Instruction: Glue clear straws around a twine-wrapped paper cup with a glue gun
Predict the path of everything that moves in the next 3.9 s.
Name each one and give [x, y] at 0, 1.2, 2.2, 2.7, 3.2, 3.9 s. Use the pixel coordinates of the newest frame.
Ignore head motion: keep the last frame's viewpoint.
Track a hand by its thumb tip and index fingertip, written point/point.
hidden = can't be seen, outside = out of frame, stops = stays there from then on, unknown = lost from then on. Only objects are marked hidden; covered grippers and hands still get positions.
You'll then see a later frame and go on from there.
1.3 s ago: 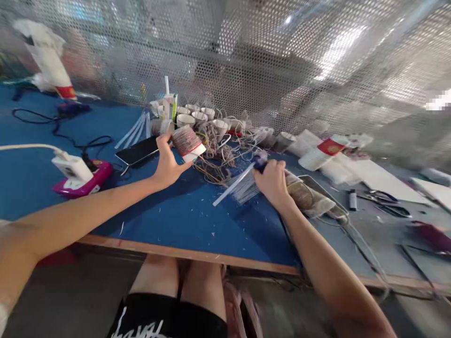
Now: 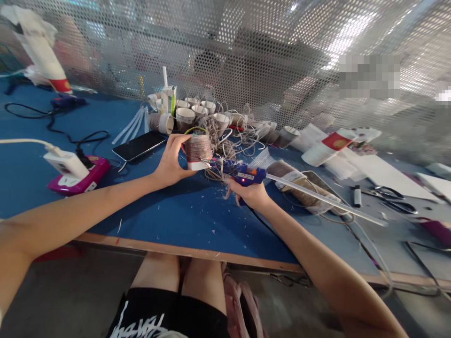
blue hot glue gun with glue stick: [246, 175] [256, 172] [250, 176] stops
right hand: [221, 178]/[230, 184] [233, 177]/[240, 181] [228, 180]/[239, 151] [222, 184]/[220, 175] [227, 186]/[221, 180] [258, 171]/[256, 160]

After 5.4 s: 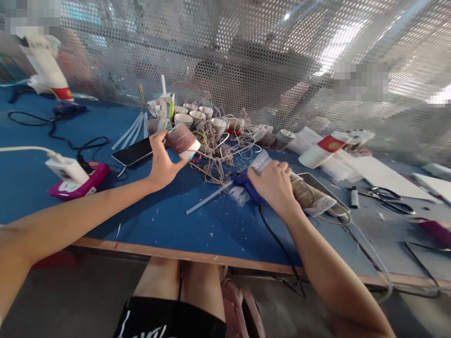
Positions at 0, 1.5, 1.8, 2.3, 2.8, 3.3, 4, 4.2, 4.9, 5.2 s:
twine-wrapped paper cup: [183, 141] [193, 151] [193, 152] [194, 151] [195, 150] [195, 150] [196, 150] [193, 150] [199, 153] [198, 153]
blue hot glue gun with glue stick: [247, 181] [239, 172] [240, 171] [243, 171] [248, 170] [247, 173] [250, 166] [254, 169] [250, 172] [250, 172]
left hand: [192, 158]/[170, 133] [199, 171]/[185, 140] [200, 170]/[186, 141] [199, 170]/[185, 141] [198, 170]/[185, 140] [198, 170]/[185, 141] [198, 170]/[186, 139] [197, 168]/[184, 137] [199, 172]/[188, 142] [199, 171]/[188, 142]
right hand: [244, 167]/[259, 165] [221, 177]/[226, 184] [221, 175]/[229, 184] [224, 178]/[233, 184] [229, 177]/[237, 181] [227, 180]/[235, 185] [239, 169]/[245, 171] [245, 176]/[265, 167] [222, 188]/[221, 184] [239, 169]/[234, 173]

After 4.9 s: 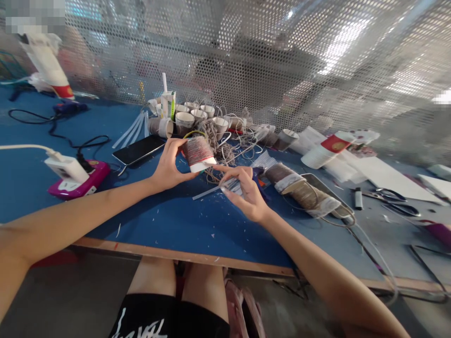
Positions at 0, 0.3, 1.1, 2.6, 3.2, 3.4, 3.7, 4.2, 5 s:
twine-wrapped paper cup: [200, 153] [199, 153] [202, 156] [203, 159] [203, 157] [207, 160] [209, 171] [202, 156] [189, 142]
left hand: [200, 172]/[189, 142] [200, 171]/[189, 142] [200, 175]/[192, 144] [198, 179]/[192, 147] [197, 181]/[192, 144] [198, 184]/[198, 143] [202, 188]/[207, 150] [202, 173]/[194, 140] [197, 164]/[176, 134]
right hand: [224, 189]/[222, 185] [241, 170]/[236, 174] [250, 170]/[243, 177] [241, 183]/[238, 192] [255, 164]/[253, 163] [220, 190]/[239, 151] [213, 190]/[231, 154] [218, 181]/[240, 150] unknown

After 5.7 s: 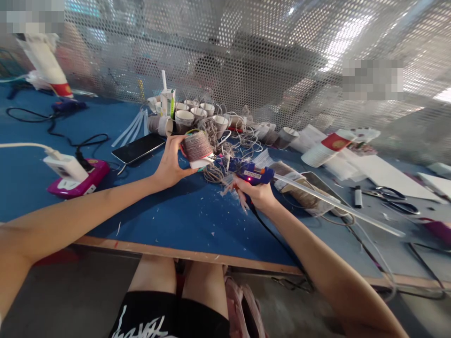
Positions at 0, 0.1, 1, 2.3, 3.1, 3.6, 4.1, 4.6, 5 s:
blue hot glue gun with glue stick: [254, 175] [253, 175] [254, 175] [254, 168] [244, 176] stops
right hand: [228, 176]/[236, 190] [226, 177]/[235, 190] [224, 176]/[241, 194] [247, 174]/[257, 169] [219, 192]/[215, 180] [253, 161]/[249, 163] [241, 169]/[235, 174] [242, 176]/[237, 179] [254, 159]/[249, 168]

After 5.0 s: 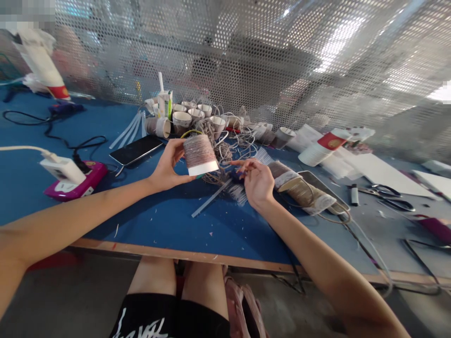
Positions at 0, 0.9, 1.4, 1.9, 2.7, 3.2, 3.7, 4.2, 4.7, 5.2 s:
twine-wrapped paper cup: [200, 155] [212, 169] [206, 166] [204, 161] [190, 146] [181, 141] [195, 153] stops
blue hot glue gun with glue stick: [240, 175] [240, 175] [240, 175] [240, 175] [245, 176] [257, 162] [247, 173] [246, 174] [249, 174] [253, 172]
left hand: [197, 178]/[189, 143] [202, 195]/[203, 145] [203, 185]/[201, 148] [202, 179]/[195, 144] [194, 165]/[180, 131] [193, 160]/[172, 126] [201, 174]/[187, 136] stops
right hand: [251, 159]/[247, 168] [212, 186]/[225, 152] [212, 189]/[226, 155] [221, 192]/[212, 180] [242, 182]/[252, 173] [249, 167]/[251, 168] [221, 177]/[227, 181] [219, 178]/[228, 184] [224, 178]/[236, 187] [234, 176]/[237, 179]

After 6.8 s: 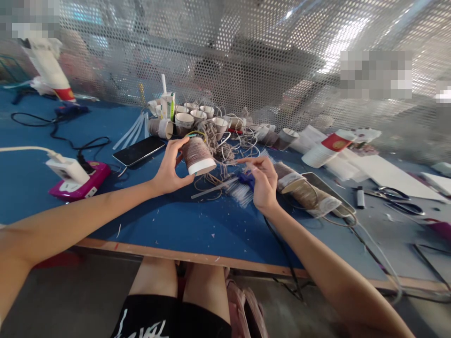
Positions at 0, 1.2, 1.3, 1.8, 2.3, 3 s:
twine-wrapped paper cup: [199, 156] [208, 167] [212, 175] [210, 172] [210, 170] [203, 158]
left hand: [198, 175]/[190, 139] [200, 191]/[197, 150] [202, 193]/[204, 155] [204, 192]/[209, 151] [207, 187]/[206, 148] [203, 179]/[196, 140]
right hand: [249, 164]/[247, 168] [215, 192]/[233, 156] [212, 193]/[230, 157] [214, 185]/[227, 155] [219, 184]/[228, 152] [220, 195]/[220, 183]

